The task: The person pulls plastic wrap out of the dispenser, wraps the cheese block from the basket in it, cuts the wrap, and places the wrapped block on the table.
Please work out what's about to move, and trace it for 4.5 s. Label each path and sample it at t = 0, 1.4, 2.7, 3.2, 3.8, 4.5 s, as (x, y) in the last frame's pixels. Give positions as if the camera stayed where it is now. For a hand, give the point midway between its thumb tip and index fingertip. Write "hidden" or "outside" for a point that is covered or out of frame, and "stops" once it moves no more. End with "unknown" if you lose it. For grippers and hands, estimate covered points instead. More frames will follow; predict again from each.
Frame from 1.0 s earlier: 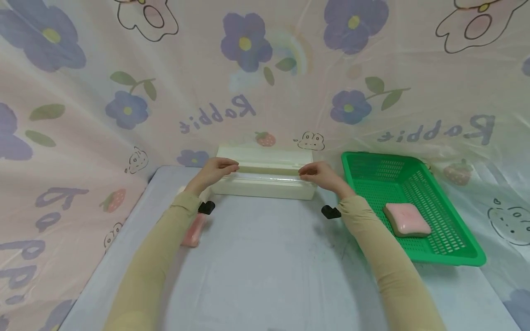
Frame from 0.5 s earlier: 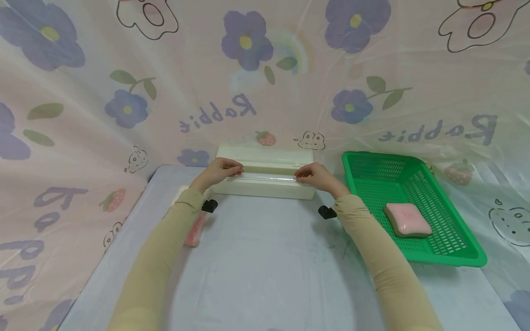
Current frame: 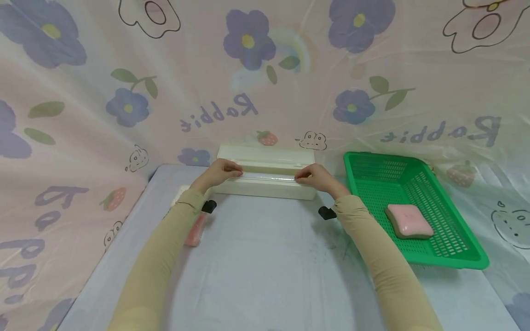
left hand: (243, 172) (242, 173) (233, 169) (233, 168) (230, 167) (227, 162)
right hand: (298, 180) (300, 174) (302, 177) (304, 174) (307, 172) (309, 166)

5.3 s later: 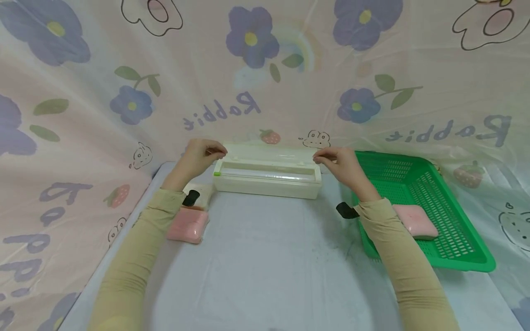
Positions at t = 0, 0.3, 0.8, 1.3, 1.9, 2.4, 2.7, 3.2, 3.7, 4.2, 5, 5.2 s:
clear plastic wrap sheet: (270, 163) (269, 161) (270, 160) (270, 159) (270, 159) (270, 159) (271, 162) (270, 172) (268, 211) (267, 234) stops
left hand: (227, 155) (226, 153) (223, 149) (219, 146) (215, 145) (211, 147) (208, 152) (202, 167) (203, 243) (214, 284) (218, 284) (220, 280)
right hand: (317, 159) (320, 157) (324, 154) (329, 153) (333, 153) (337, 154) (343, 155) (347, 174) (341, 246) (322, 288) (318, 295) (320, 298)

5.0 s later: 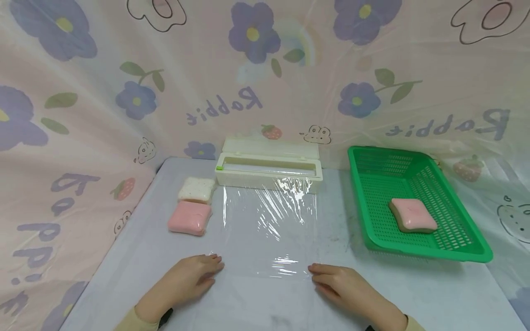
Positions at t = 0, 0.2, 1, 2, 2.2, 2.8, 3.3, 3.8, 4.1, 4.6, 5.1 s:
pink cheese block with brown base: (413, 214) (413, 214) (413, 214) (413, 214) (413, 214) (413, 214) (405, 206) (404, 206) (405, 207) (405, 198) (396, 165)
left hand: (221, 274) (222, 270) (216, 258) stops
right hand: (317, 286) (320, 288) (330, 293) (426, 184) (431, 186) (429, 192) (417, 191) (423, 194) (418, 202) (417, 193) (416, 156)

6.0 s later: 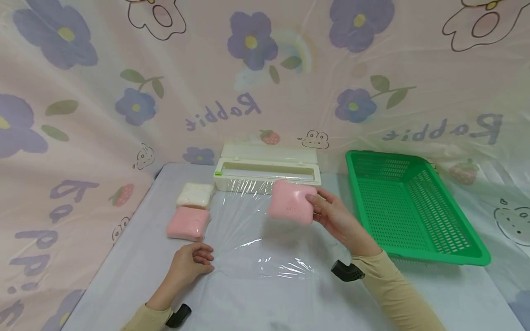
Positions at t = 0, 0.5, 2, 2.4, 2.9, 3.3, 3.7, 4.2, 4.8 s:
pink cheese block with brown base: (292, 202) (268, 227) (265, 232) stops
right hand: (308, 193) (281, 219) (276, 224) (280, 225) (299, 232) (315, 260) (316, 278) (316, 278) (315, 263)

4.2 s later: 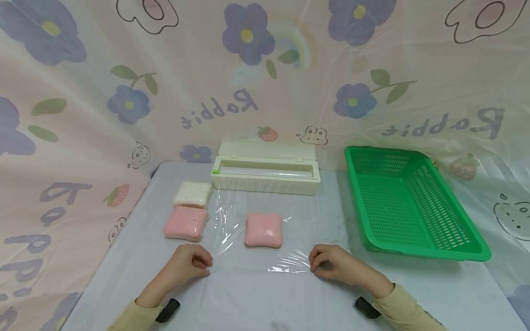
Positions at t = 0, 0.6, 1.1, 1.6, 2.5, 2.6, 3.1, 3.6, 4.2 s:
clear plastic wrap sheet: (263, 230) (262, 228) (262, 223) stops
left hand: (212, 271) (209, 258) (208, 241) (211, 226) (216, 227) (216, 228) (217, 229) (215, 231) (242, 218)
right hand: (316, 277) (315, 262) (312, 244) (310, 234) (307, 235) (309, 236) (313, 239) (313, 234) (295, 225)

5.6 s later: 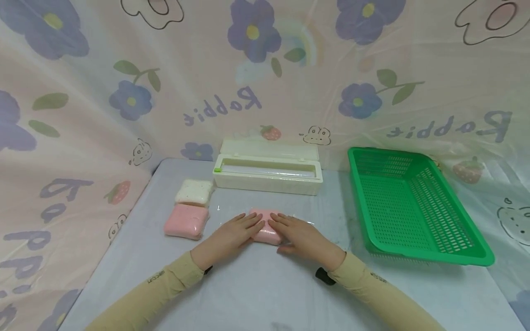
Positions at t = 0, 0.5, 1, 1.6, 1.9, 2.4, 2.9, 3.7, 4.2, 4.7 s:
pink cheese block with brown base: (266, 226) (265, 220) (267, 205) (267, 196) stops
clear plastic wrap sheet: (266, 218) (266, 214) (267, 202) (267, 196) stops
left hand: (260, 232) (260, 221) (260, 199) (256, 184) (256, 183) (232, 188) (227, 192) (230, 189) stops
right hand: (276, 237) (277, 224) (281, 202) (279, 188) (285, 188) (303, 198) (314, 194) stops

